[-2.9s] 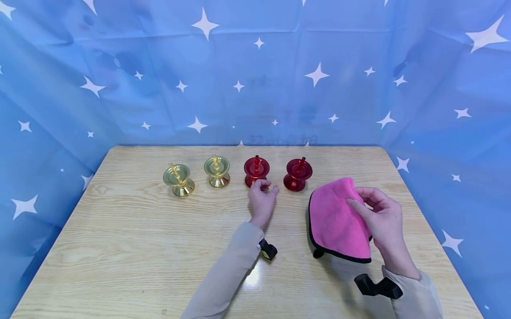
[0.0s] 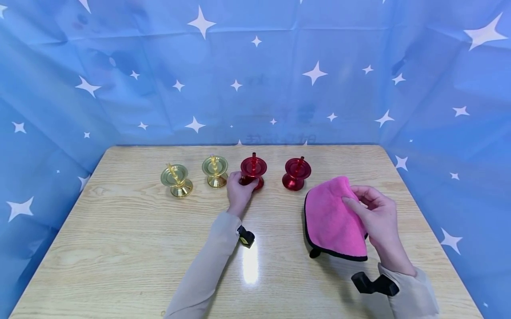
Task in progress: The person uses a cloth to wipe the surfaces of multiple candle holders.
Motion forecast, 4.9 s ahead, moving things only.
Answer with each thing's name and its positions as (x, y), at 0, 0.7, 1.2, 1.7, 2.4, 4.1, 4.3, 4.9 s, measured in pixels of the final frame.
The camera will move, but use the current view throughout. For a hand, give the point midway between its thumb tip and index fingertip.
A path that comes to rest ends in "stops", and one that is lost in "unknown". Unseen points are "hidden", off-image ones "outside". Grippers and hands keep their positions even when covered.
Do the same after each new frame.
red metal candle holder: (253, 171) (260, 175) (266, 176) (278, 183) (279, 178) (281, 177) (276, 174) (282, 176)
pink cloth with black trim: (335, 220) (319, 212) (309, 205) (304, 199) (308, 190) (322, 179) (316, 186) (300, 195)
left hand: (260, 178) (266, 181) (270, 185) (280, 192) (280, 185) (280, 186) (274, 182) (280, 183)
right hand: (352, 193) (343, 187) (335, 179) (326, 169) (319, 171) (342, 170) (334, 175) (311, 179)

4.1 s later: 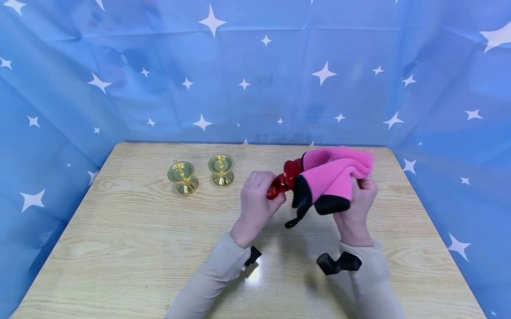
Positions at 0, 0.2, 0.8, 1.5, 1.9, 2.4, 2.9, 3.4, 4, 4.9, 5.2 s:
red metal candle holder: (288, 176) (283, 174) (289, 176) (287, 177) (289, 175) (283, 174) (287, 178) (291, 181) (296, 186) (287, 178) (287, 177)
pink cloth with black trim: (330, 180) (323, 186) (306, 195) (333, 183) (305, 200) (303, 196) (309, 193) (315, 185) (316, 169) (304, 206) (312, 196)
left hand: (286, 185) (281, 181) (287, 183) (287, 185) (286, 183) (284, 184) (288, 188) (294, 191) (298, 197) (288, 184) (287, 185)
right hand: (350, 171) (342, 176) (318, 180) (348, 172) (323, 179) (320, 183) (318, 184) (330, 181) (329, 168) (315, 189) (325, 183)

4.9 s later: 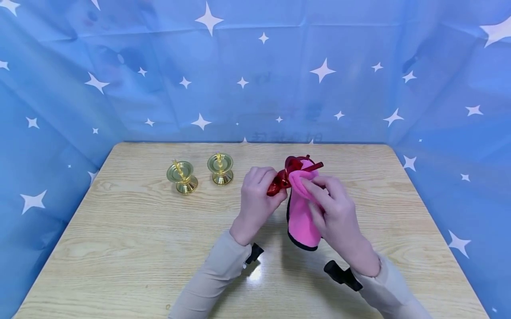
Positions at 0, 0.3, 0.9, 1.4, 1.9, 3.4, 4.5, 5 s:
red metal candle holder: (286, 177) (286, 176) (288, 177) (289, 182) (289, 177) (307, 182) (291, 163) (286, 161)
pink cloth with black trim: (303, 206) (311, 195) (313, 203) (299, 216) (307, 204) (303, 214) (298, 207) (300, 198)
left hand: (287, 183) (286, 184) (286, 183) (285, 184) (288, 183) (301, 192) (284, 178) (278, 178)
right hand: (313, 188) (324, 182) (319, 185) (313, 188) (324, 181) (322, 179) (312, 184) (302, 184)

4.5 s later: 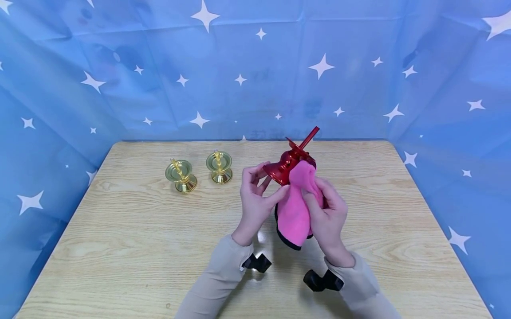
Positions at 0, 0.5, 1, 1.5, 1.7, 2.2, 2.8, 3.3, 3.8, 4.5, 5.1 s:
red metal candle holder: (289, 161) (284, 159) (289, 161) (288, 158) (288, 158) (284, 156) (281, 157) (278, 157) (278, 154) (271, 150) (278, 153)
pink cloth with black trim: (297, 206) (298, 196) (291, 203) (290, 204) (290, 204) (288, 208) (291, 191) (289, 199) (285, 202) (284, 210) (285, 206)
left hand: (282, 177) (277, 176) (278, 174) (279, 172) (279, 172) (276, 169) (274, 172) (270, 172) (270, 172) (265, 167) (275, 171)
right hand: (311, 182) (301, 183) (300, 174) (298, 172) (298, 172) (296, 179) (293, 179) (306, 177) (298, 175) (294, 179) (305, 179)

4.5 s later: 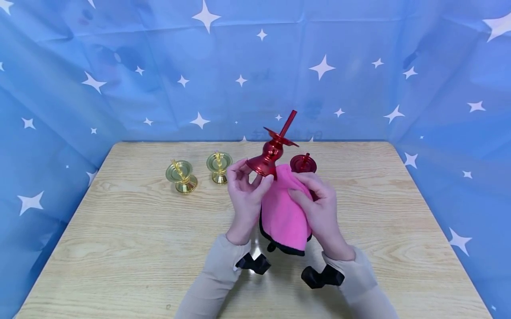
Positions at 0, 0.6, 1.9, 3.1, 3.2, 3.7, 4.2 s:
red metal candle holder: (272, 151) (279, 154) (276, 157) (272, 164) (273, 164) (273, 163) (263, 158)
pink cloth with black trim: (285, 211) (286, 207) (287, 206) (285, 206) (285, 206) (285, 205) (294, 203)
left hand: (266, 167) (276, 172) (280, 173) (281, 170) (281, 170) (280, 167) (272, 163)
right hand: (295, 180) (306, 179) (309, 181) (306, 181) (305, 181) (305, 180) (317, 181)

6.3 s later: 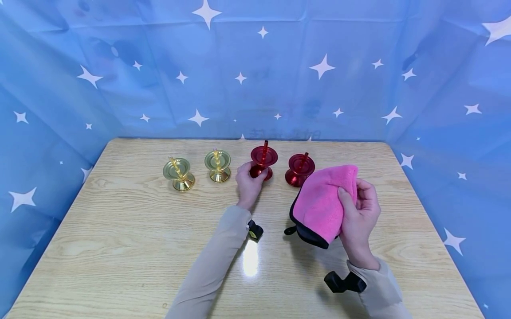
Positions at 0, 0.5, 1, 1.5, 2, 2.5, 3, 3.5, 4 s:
pink cloth with black trim: (323, 205) (321, 205) (314, 203) (315, 201) (316, 199) (314, 199) (314, 200) (313, 198) (312, 196)
left hand: (270, 166) (269, 169) (268, 169) (267, 169) (264, 173) (246, 177) (225, 174) stops
right hand: (351, 183) (349, 184) (341, 183) (340, 181) (341, 179) (339, 179) (339, 180) (338, 178) (338, 175)

